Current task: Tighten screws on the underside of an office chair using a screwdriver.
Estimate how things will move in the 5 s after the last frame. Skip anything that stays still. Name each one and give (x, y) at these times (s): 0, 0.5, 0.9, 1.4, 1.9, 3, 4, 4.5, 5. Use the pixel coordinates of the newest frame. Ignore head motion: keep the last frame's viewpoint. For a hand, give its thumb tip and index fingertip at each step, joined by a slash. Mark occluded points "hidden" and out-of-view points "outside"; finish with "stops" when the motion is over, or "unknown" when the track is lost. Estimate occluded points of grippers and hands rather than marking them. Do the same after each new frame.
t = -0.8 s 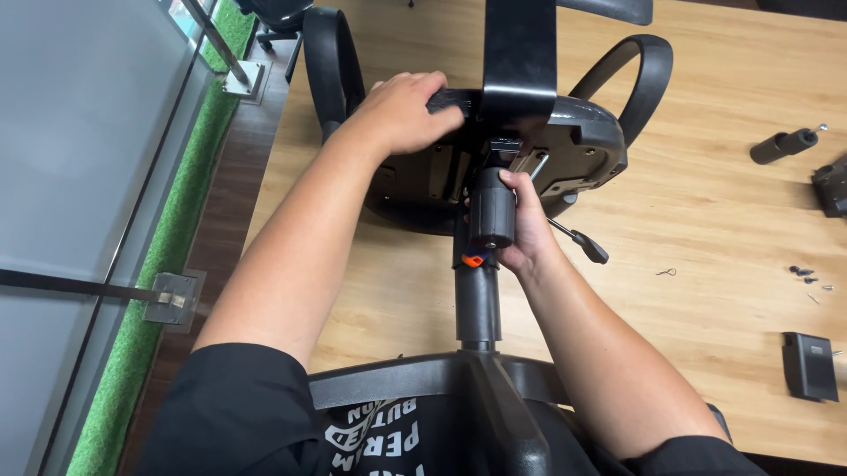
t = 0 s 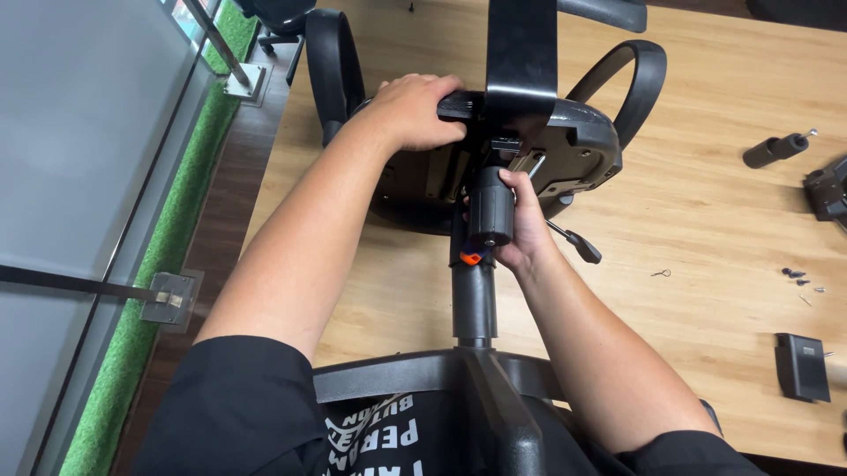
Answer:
small dark screw: hidden hidden hidden hidden hidden hidden hidden (334, 153) (424, 82)
left hand: (452, 132)/(460, 90) (421, 141)/(458, 91) (429, 145)/(456, 90) (428, 134)/(454, 85) (432, 133)/(453, 84) (430, 131)/(447, 76) (295, 283)/(295, 273) (327, 160)/(336, 147) (419, 68)/(415, 74)

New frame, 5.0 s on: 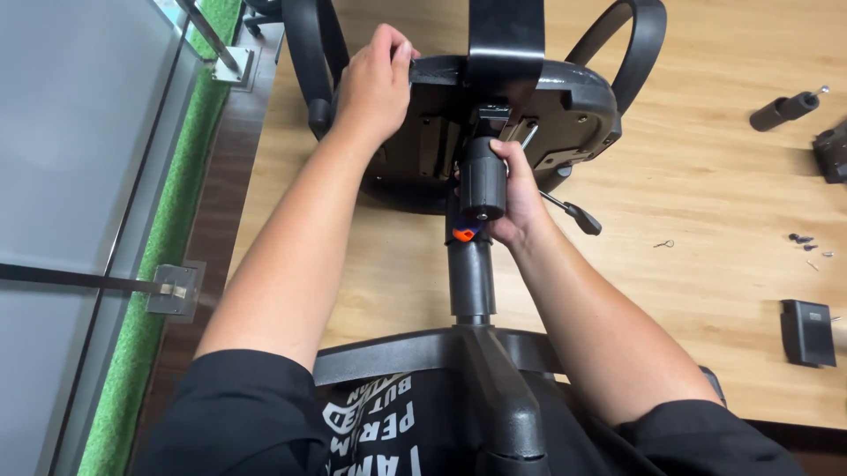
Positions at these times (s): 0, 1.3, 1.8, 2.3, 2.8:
small dark screw: (412, 58) (430, 133) (429, 129) stops
left hand: (405, 43)/(403, 51) (430, 141)/(423, 136) (428, 134)/(421, 130) (428, 129)/(419, 125) (425, 130)/(425, 131)

